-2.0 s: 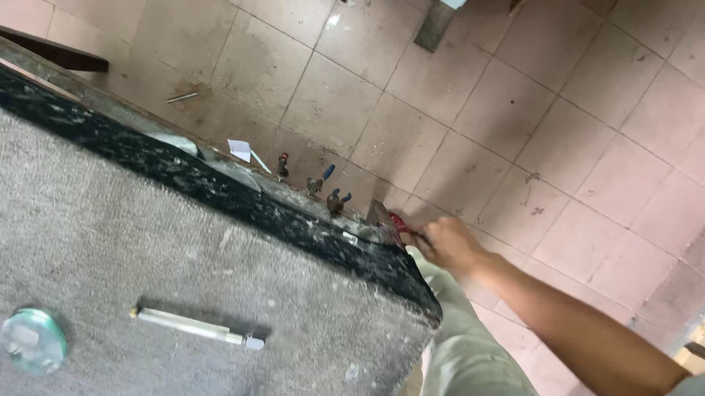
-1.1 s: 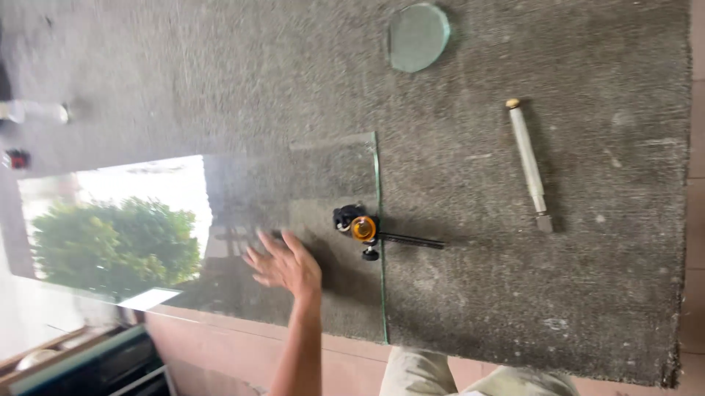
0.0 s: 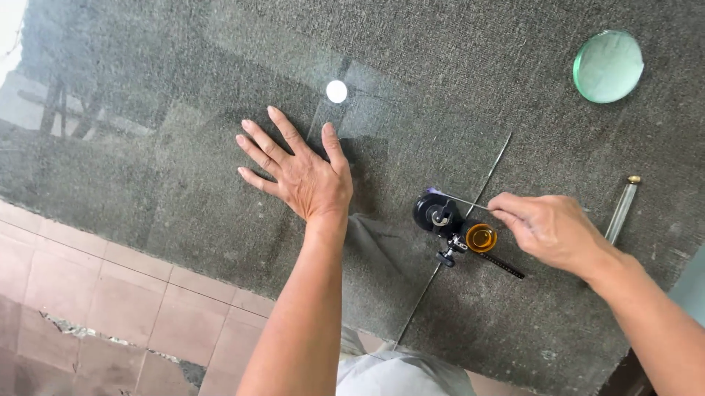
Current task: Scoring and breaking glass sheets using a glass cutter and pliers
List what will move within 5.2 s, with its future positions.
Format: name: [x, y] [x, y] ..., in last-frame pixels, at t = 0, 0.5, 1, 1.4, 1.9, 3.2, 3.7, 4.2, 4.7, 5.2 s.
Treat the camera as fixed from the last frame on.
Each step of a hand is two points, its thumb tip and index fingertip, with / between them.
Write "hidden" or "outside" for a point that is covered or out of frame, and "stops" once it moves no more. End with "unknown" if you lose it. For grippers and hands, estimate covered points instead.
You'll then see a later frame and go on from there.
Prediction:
black circle glass cutter with orange cap: [458, 231] [458, 231] [458, 231] [458, 231] [458, 231] [458, 231] [458, 231] [443, 240] [455, 234] [435, 241]
thin oil swab with purple tip: [465, 201] [440, 239] [413, 261] [448, 271] [405, 226] [609, 109] [600, 121] stops
left hand: [326, 126]/[269, 111] [325, 125]/[268, 110] [329, 130]/[268, 112] [329, 129]/[270, 111] [334, 127]/[270, 110] [349, 133]/[277, 111] [351, 130]/[282, 111] [338, 131]/[291, 112] [339, 131]/[293, 111] [346, 139]/[292, 114]
right hand: [501, 213]/[492, 206] [459, 277]/[456, 275] [409, 301]/[408, 296] [444, 292]/[440, 287] [411, 264]/[407, 264] [603, 146]/[602, 151] [536, 248]/[540, 237] [498, 268]/[510, 267] [498, 264]/[513, 268] [431, 292]/[439, 306]

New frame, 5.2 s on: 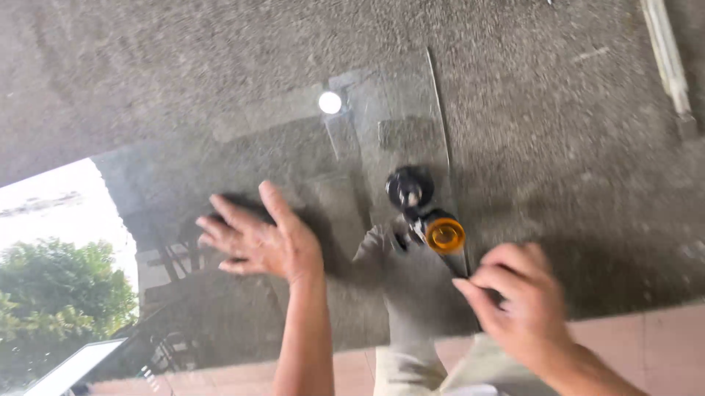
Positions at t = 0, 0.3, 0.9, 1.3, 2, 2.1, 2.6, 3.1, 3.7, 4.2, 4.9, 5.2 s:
black circle glass cutter with orange cap: [427, 220] [400, 242] [385, 281] [346, 265] [433, 176] [442, 177] [446, 185] [441, 208] [435, 220] [383, 93] [273, 11] [273, 11]
pen-style glass cutter with brass end: [668, 61] [668, 61] [668, 61] [668, 61] [668, 61] [668, 61] [668, 61] [668, 61] [668, 61] [668, 61] [621, 65] [468, 209]
left hand: [267, 188]/[213, 200] [206, 233]/[152, 238] [202, 225]/[141, 237] [200, 224]/[142, 235] [205, 224]/[141, 236] [207, 223]/[141, 235] [205, 226]/[143, 234] [273, 235]/[187, 227] [423, 217]/[405, 183] [390, 110]/[369, 99] [255, 118]/[171, 103] [248, 248]/[194, 249]
right hand: [457, 279]/[477, 290] [410, 307]/[427, 308] [398, 266]/[337, 252] [366, 257]/[313, 221] [463, 143]/[523, 78] [478, 156]/[538, 94] [487, 189]/[546, 141] [501, 200]/[544, 149] [402, 208]/[409, 190] [648, 79]/[699, 68] [642, 97]/[656, 89] [498, 223]/[508, 214]

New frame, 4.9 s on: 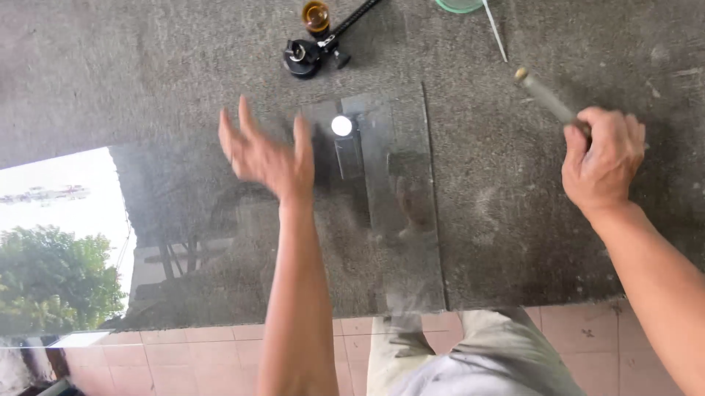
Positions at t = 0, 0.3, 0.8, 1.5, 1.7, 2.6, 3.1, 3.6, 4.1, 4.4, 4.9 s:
black circle glass cutter with orange cap: [319, 46] [319, 46] [319, 46] [319, 46] [312, 50] [417, 237] [426, 247] [429, 253] [430, 257] [431, 253] [429, 250]
pen-style glass cutter with brass end: [556, 105] [443, 200] [440, 182] [572, 123] [569, 125] [573, 131] stops
left hand: [296, 115]/[239, 99] [273, 216]/[231, 212] [271, 211]/[228, 205] [325, 69]/[266, 37] [311, 69]/[290, 42] [410, 258]/[400, 239] [417, 269]/[413, 248] [412, 266]/[400, 224] [418, 263]/[398, 232] [413, 259]/[396, 229] [400, 246]/[396, 227]
right hand: [569, 127]/[579, 123] [464, 210]/[472, 204] [468, 198]/[472, 194] [571, 145]/[586, 141] [570, 145]/[587, 143] [552, 166]/[572, 156] [466, 238]/[476, 207] [490, 244]/[492, 238] [501, 245]/[501, 236] stops

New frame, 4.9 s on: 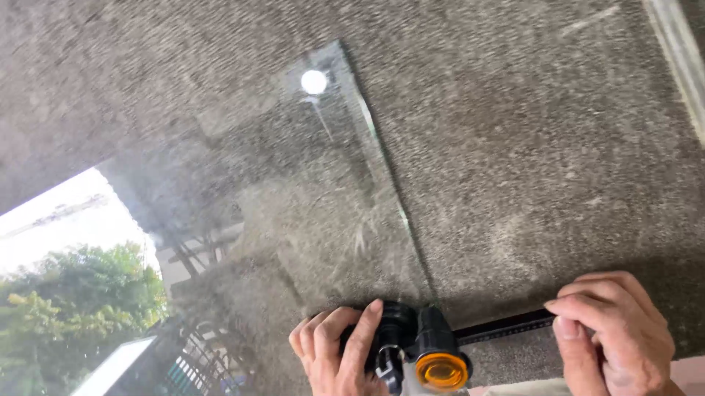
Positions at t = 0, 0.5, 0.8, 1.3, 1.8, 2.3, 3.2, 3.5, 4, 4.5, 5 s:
black circle glass cutter with orange cap: [432, 348] [452, 334] [425, 314] [412, 294] [428, 306] [453, 331] [424, 354] [402, 354] [418, 357] [446, 350] [437, 321]
left hand: [383, 349]/[374, 303] [399, 357]/[379, 314] [401, 383]/[368, 322] outside/[357, 327] [406, 375]/[370, 312] [397, 358]/[378, 307] [401, 370]/[380, 303] [395, 376]/[379, 306] [406, 349]/[380, 303] [422, 384]/[396, 333] [202, 300]/[127, 303]
right hand: [565, 311]/[553, 304] [575, 302]/[569, 284] [468, 216]/[464, 210] [382, 170]/[376, 176] [465, 205]/[453, 200] [575, 337]/[565, 328] outside/[432, 376] outside/[378, 380] [350, 389]/[399, 379] [377, 323]/[432, 339] outside

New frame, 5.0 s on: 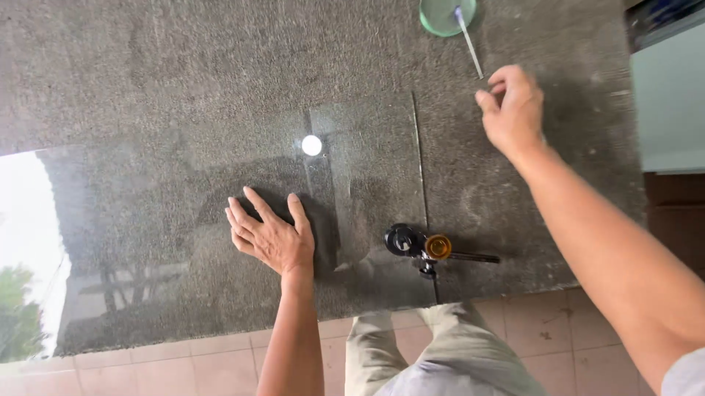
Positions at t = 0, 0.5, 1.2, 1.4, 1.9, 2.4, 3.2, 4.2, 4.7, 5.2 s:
thin oil swab with purple tip: [469, 43] [472, 58] [463, 160] [465, 165] [457, 192] [458, 216] [394, 284] [440, 213] [478, 44] [471, 66]
left hand: [291, 198]/[245, 189] [302, 192]/[256, 181] [312, 184]/[275, 170] [310, 183]/[281, 169] [312, 182]/[287, 167] [297, 195]/[256, 183] [253, 211]/[201, 202] [248, 204]/[199, 198] [248, 203]/[201, 196] [258, 204]/[209, 196]
right hand: [479, 95]/[490, 85] [478, 77]/[489, 73] [498, 178]/[480, 179] [491, 178]/[484, 182] [483, 204]/[475, 209] [490, 225]/[486, 226] [411, 309]/[406, 312] [471, 215]/[465, 222] [493, 77]/[487, 87] [461, 148]/[464, 157]

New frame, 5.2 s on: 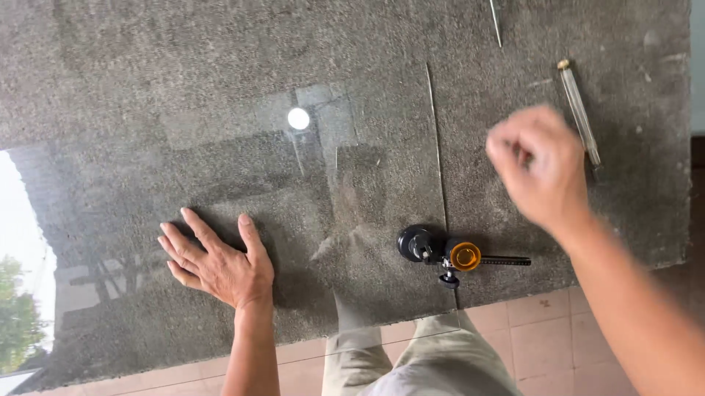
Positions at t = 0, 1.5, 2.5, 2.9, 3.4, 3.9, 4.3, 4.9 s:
black circle glass cutter with orange cap: [449, 253] [372, 297] [434, 227] [451, 235] [451, 239] [450, 256] [432, 261] [442, 261]
left hand: [245, 217]/[182, 212] [241, 214]/[175, 214] [239, 216]/[171, 215] [243, 215]/[176, 212] [244, 215]/[177, 212] [321, 246]/[264, 216] [425, 266]/[415, 230] [430, 285]/[423, 253]
right hand: [494, 139]/[496, 150] [392, 296]/[379, 279] [446, 192]/[499, 159] [478, 229]/[524, 210] [473, 242]/[521, 227] [490, 241]/[513, 222] [409, 253]/[417, 238] [527, 186]/[540, 173]

